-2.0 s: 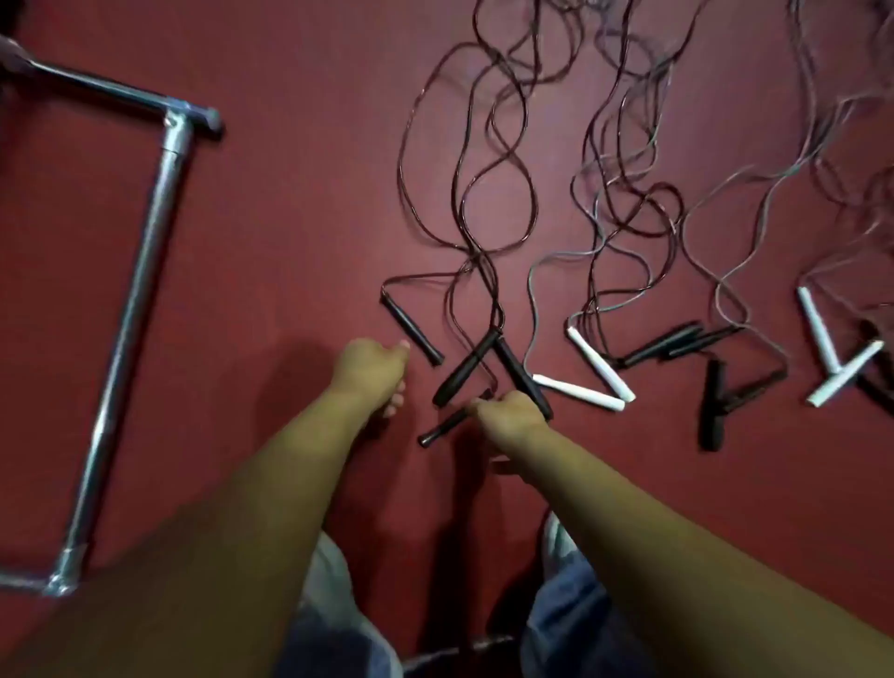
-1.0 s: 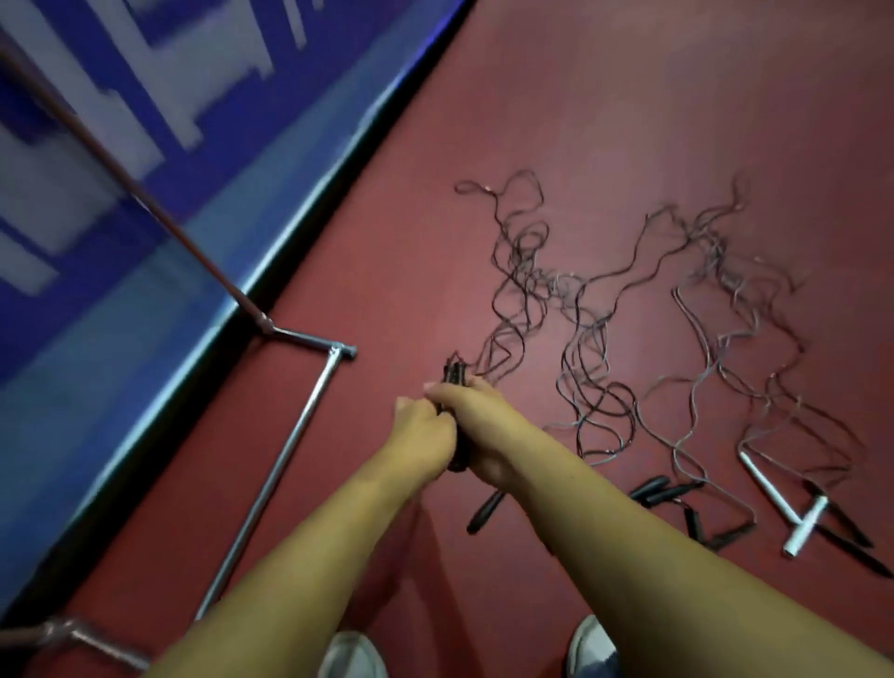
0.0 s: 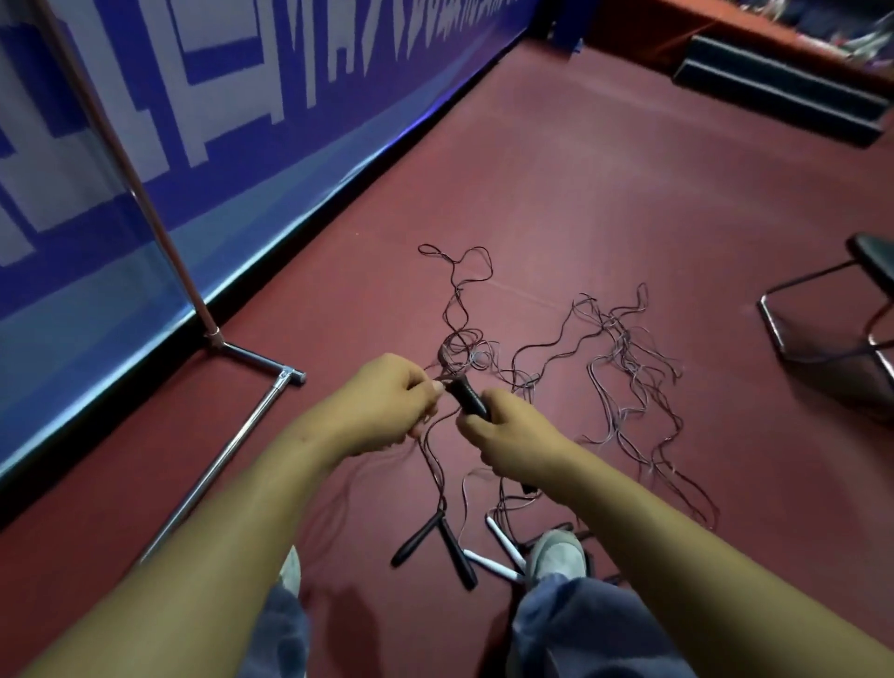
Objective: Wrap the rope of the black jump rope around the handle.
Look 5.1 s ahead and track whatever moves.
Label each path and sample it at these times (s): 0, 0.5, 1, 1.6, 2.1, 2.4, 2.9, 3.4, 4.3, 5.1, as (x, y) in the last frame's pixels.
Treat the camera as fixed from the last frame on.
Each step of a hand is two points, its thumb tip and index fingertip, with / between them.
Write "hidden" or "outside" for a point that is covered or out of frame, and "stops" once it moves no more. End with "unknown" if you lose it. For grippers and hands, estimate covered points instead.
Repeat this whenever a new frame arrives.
black jump rope with slim handles: (478, 408) (532, 383) (532, 381) (522, 377) (529, 375) (525, 380) (525, 382) (516, 375) (483, 419) (507, 402)
left hand: (436, 380)/(431, 413) (502, 392)/(500, 410) (511, 399)/(507, 423) (504, 404)/(486, 403) (534, 395)/(512, 394) (531, 393)/(498, 379) (524, 404)/(507, 412) (494, 357)/(481, 395) (462, 416)/(464, 395) (458, 407)/(459, 421)
right hand: (460, 418)/(472, 425) (527, 341)/(518, 364) (511, 347)/(513, 362) (512, 332)/(499, 355) (514, 352)/(519, 363) (518, 346)/(526, 362) (519, 339)/(519, 356) (508, 343)/(474, 356) (466, 435)/(482, 422) (491, 419)/(509, 427)

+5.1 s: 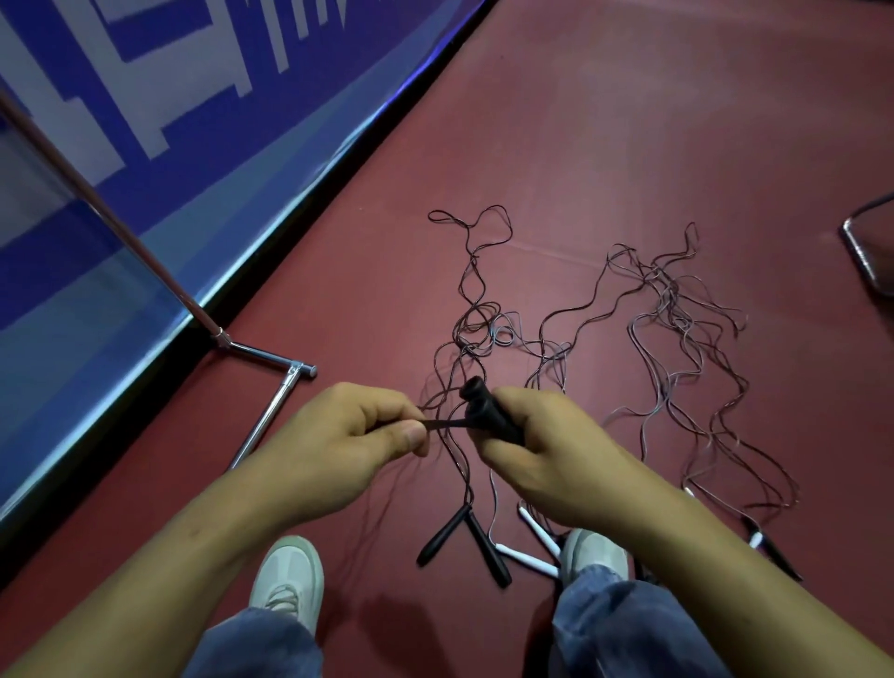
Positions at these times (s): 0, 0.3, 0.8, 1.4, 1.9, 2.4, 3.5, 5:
black jump rope with slim handles: (492, 418) (453, 503) (461, 467) (492, 418) (507, 403) (501, 405) (526, 445) (467, 415)
left hand: (426, 430)/(432, 445) (413, 452)/(416, 465) (452, 470)/(422, 474) (460, 432)/(445, 450) (494, 433)/(481, 448) (483, 416)/(470, 441) (495, 428)/(483, 427) (455, 405)/(465, 367)
right hand: (474, 438)/(501, 447) (450, 517)/(476, 504) (466, 478)/(476, 479) (496, 424)/(508, 424) (505, 423)/(510, 435) (471, 428)/(484, 456) (494, 454)/(517, 472) (453, 448)/(455, 446)

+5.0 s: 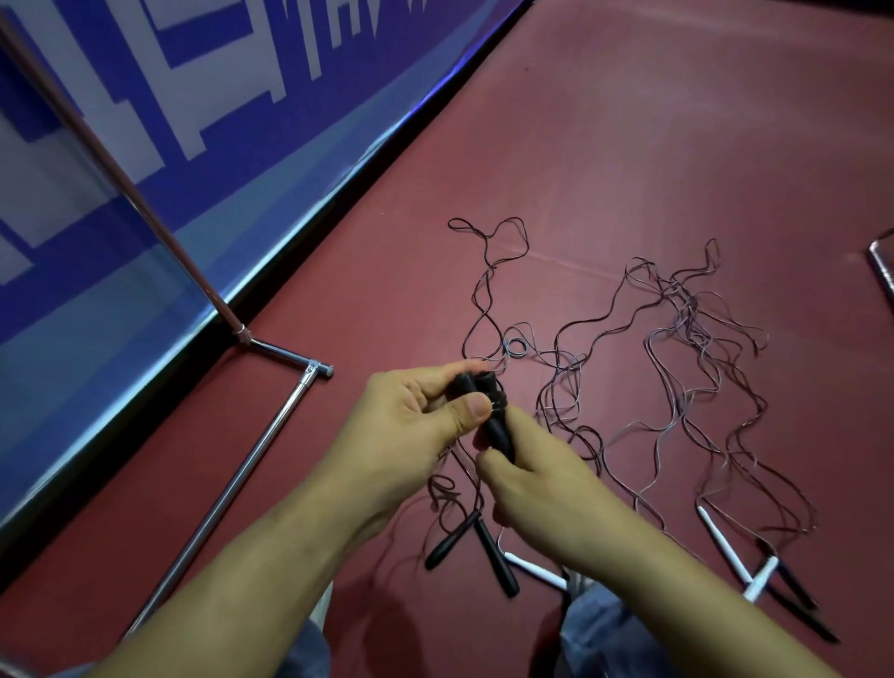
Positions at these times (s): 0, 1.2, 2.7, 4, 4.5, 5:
black jump rope with slim handles: (492, 419) (501, 391) (498, 421) (507, 399) (513, 399) (483, 417)
left hand: (481, 409)/(491, 372) (474, 381)/(495, 370) (495, 370)/(479, 356) (475, 401)/(469, 417) (509, 381)/(531, 331) (479, 376)/(470, 366)
right hand: (477, 451)/(478, 449) (493, 387)/(474, 427) (486, 365)/(457, 432) (525, 343)/(515, 441) unknown

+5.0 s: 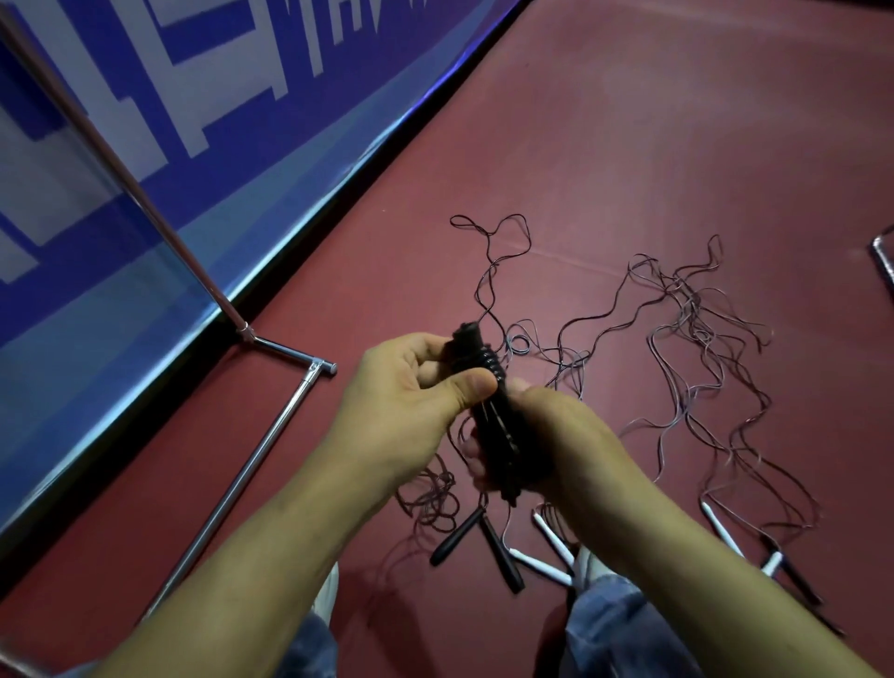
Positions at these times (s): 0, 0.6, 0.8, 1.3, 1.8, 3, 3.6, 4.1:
black jump rope with slim handles: (494, 414) (507, 400) (509, 396) (524, 391) (493, 398) (514, 377) (505, 401) (510, 376)
left hand: (489, 373)/(480, 363) (482, 393)/(498, 370) (491, 387)/(499, 410) (515, 399)/(524, 328) (487, 377)/(492, 358) (502, 374)/(507, 347) (495, 389)/(496, 368) (498, 370)/(486, 343)
right hand: (500, 383)/(469, 420) (515, 364)/(488, 433) (525, 359)/(497, 435) (504, 367)/(520, 451) (495, 390)/(479, 426) (535, 344)/(504, 422) (514, 357)/(487, 441) (523, 357)/(494, 416)

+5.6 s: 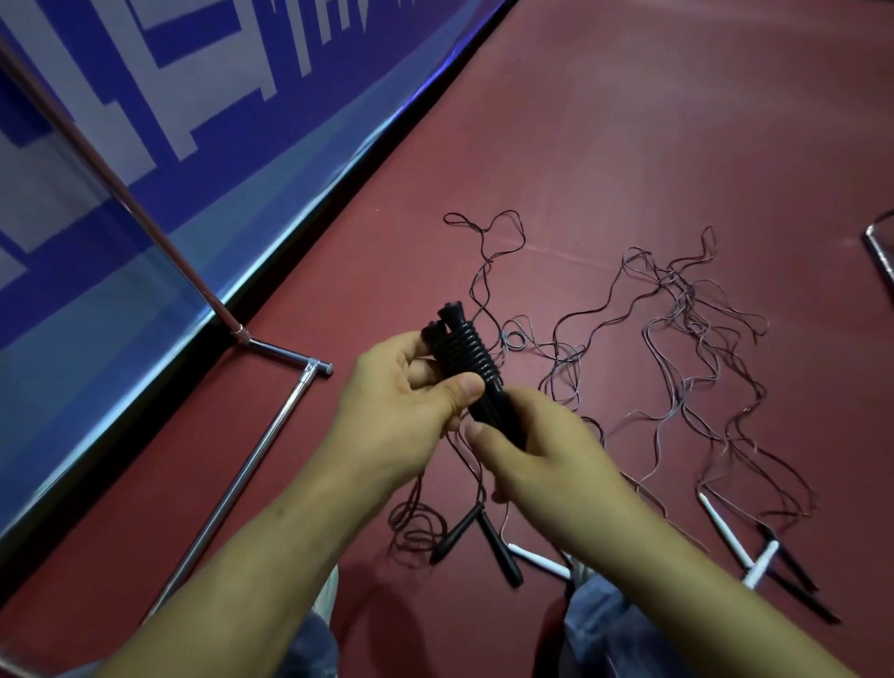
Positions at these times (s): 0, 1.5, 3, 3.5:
black jump rope with slim handles: (479, 380) (489, 357) (466, 360) (486, 372)
left hand: (473, 386)/(473, 357) (492, 371)/(496, 351) (467, 367)/(473, 364) (481, 368)/(486, 374)
right hand: (468, 414)/(472, 427) (502, 350)/(496, 406) (465, 402)/(481, 439) (500, 364)/(475, 428)

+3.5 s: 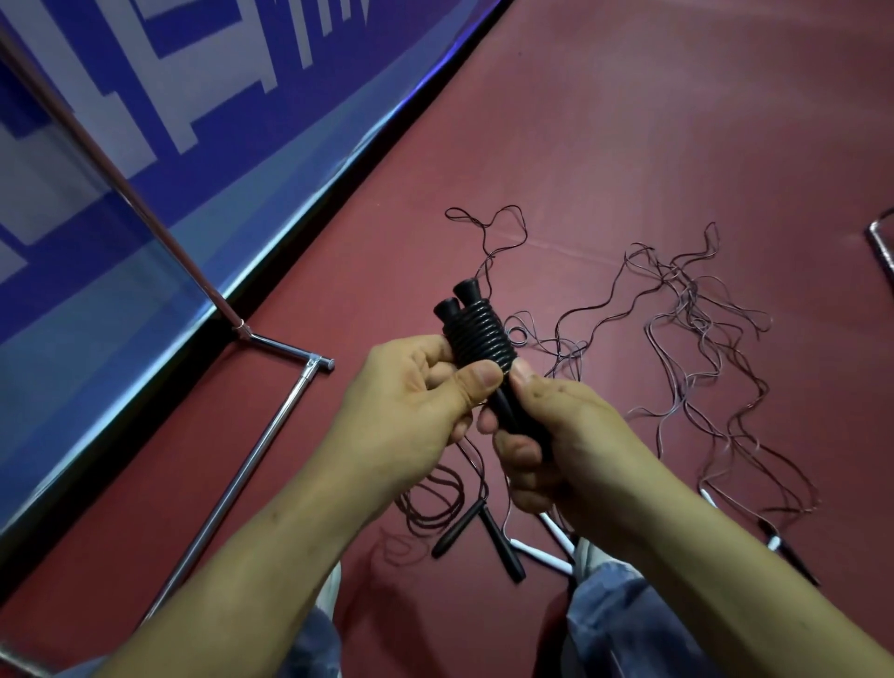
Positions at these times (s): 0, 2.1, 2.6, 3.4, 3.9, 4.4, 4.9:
black jump rope with slim handles: (493, 366) (530, 383) (513, 395) (469, 474) (451, 507) (500, 421) (515, 397)
left hand: (488, 363)/(493, 368) (471, 402)/(478, 426) (485, 428)/(482, 479) (458, 440)/(426, 476) (444, 449)/(445, 456) (472, 425)/(470, 456) (476, 426)/(474, 487)
right hand: (507, 358)/(482, 423) (503, 413)/(505, 377) (489, 430)/(505, 393) (419, 495)/(488, 474) (430, 534)/(473, 549) (485, 447)/(487, 408) (493, 426)/(509, 376)

